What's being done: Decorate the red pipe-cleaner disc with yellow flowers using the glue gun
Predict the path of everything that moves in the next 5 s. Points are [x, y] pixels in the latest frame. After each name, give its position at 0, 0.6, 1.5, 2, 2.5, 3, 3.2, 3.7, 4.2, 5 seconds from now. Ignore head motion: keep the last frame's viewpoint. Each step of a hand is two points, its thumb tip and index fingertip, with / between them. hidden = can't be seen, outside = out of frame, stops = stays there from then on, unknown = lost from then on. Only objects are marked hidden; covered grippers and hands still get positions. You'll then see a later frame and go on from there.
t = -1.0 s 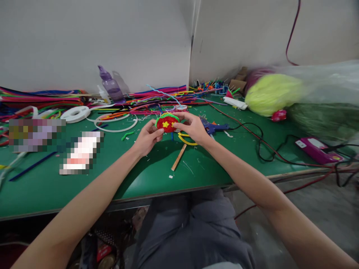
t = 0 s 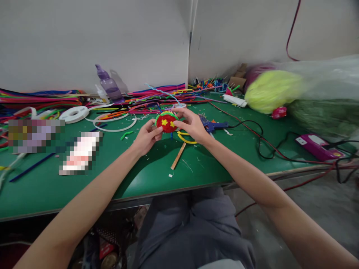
red pipe-cleaner disc with green rim and yellow flowers: [167, 122] [167, 122] [167, 122] [167, 122] [166, 122] [163, 119] [166, 121] [169, 129] [169, 131] [166, 129]
left hand: [164, 128]/[159, 126] [165, 129]/[158, 127] [165, 129]/[159, 127] [165, 128]/[159, 127] [165, 129]/[159, 126] [162, 127]/[159, 123] [164, 129]/[162, 125] [164, 128]/[166, 127] [166, 131]/[168, 131] [159, 121]/[164, 124]
right hand: [173, 122]/[171, 112] [170, 125]/[170, 113] [175, 117]/[171, 112] [175, 117]/[172, 113] [172, 123]/[172, 114] [174, 121]/[173, 116] [175, 121]/[177, 120] [174, 122]/[175, 124] [169, 127]/[175, 130] [172, 127]/[172, 122]

